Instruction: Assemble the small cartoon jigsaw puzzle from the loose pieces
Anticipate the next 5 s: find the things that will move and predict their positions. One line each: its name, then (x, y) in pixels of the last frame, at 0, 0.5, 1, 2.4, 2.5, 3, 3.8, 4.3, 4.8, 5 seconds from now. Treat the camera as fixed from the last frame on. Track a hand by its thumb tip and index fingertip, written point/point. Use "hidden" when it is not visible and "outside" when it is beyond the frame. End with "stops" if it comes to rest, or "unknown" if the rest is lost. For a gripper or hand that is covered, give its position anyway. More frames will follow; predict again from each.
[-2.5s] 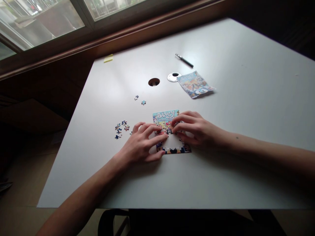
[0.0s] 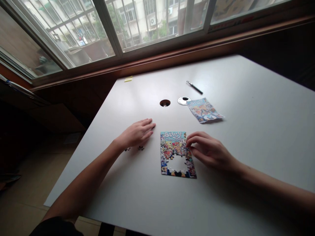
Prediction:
multicolored jigsaw piece: hidden (135, 142) (140, 145) (182, 168) (181, 164) (180, 158) (177, 155) stops
left hand: (153, 132)/(158, 125) (133, 144)/(137, 141) (142, 147)/(144, 146) (177, 173)/(182, 170) (175, 169)/(180, 163) (172, 164)/(178, 160) stops
right hand: (192, 149)/(189, 148) (191, 149)/(188, 148) (191, 150)/(187, 149) (188, 172)/(184, 167) (187, 167)/(184, 162) (185, 158)/(184, 157) (183, 158)/(181, 156) (185, 158)/(180, 157) stops

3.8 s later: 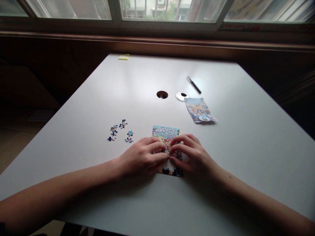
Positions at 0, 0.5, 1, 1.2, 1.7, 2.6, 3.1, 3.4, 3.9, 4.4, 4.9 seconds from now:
multicolored jigsaw piece: (168, 152) (168, 152) (168, 151) (168, 151) (169, 154) (171, 159) (169, 165) (169, 161) (169, 164) stops
left hand: (164, 161)/(169, 159) (163, 162)/(168, 160) (162, 162)/(168, 159) (163, 162)/(168, 158) (163, 165)/(171, 159) (162, 162)/(167, 157) (168, 168)/(168, 161) (169, 169)/(167, 159) (165, 163)/(166, 162) (165, 164)/(166, 162) (165, 167)/(167, 164)
right hand: (173, 155)/(172, 153) (175, 156)/(171, 155) (175, 156)/(171, 155) (175, 158)/(171, 155) (173, 158)/(173, 157) (177, 159)/(176, 161) (175, 165)/(174, 165) stops

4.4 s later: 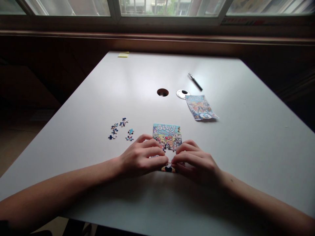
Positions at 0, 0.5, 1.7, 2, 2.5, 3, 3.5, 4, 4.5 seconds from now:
multicolored jigsaw piece: (170, 163) (170, 162) (171, 167) (170, 166) (172, 167) (172, 165) (171, 163) (171, 162) (169, 153)
left hand: (166, 163)/(166, 160) (166, 165)/(168, 162) (166, 169)/(170, 168) (166, 168)/(168, 169) (166, 169)/(170, 168) (166, 168)/(171, 165) (167, 168)/(170, 160) (168, 168)/(170, 160) (162, 155)/(167, 154)
right hand: (175, 163)/(175, 163) (175, 164)/(175, 164) (173, 166)/(172, 164) (173, 168)/(172, 165) (173, 167)/(174, 166) (174, 168)/(175, 166) (174, 168)/(176, 162) (177, 165)/(177, 162) (176, 156)/(175, 153)

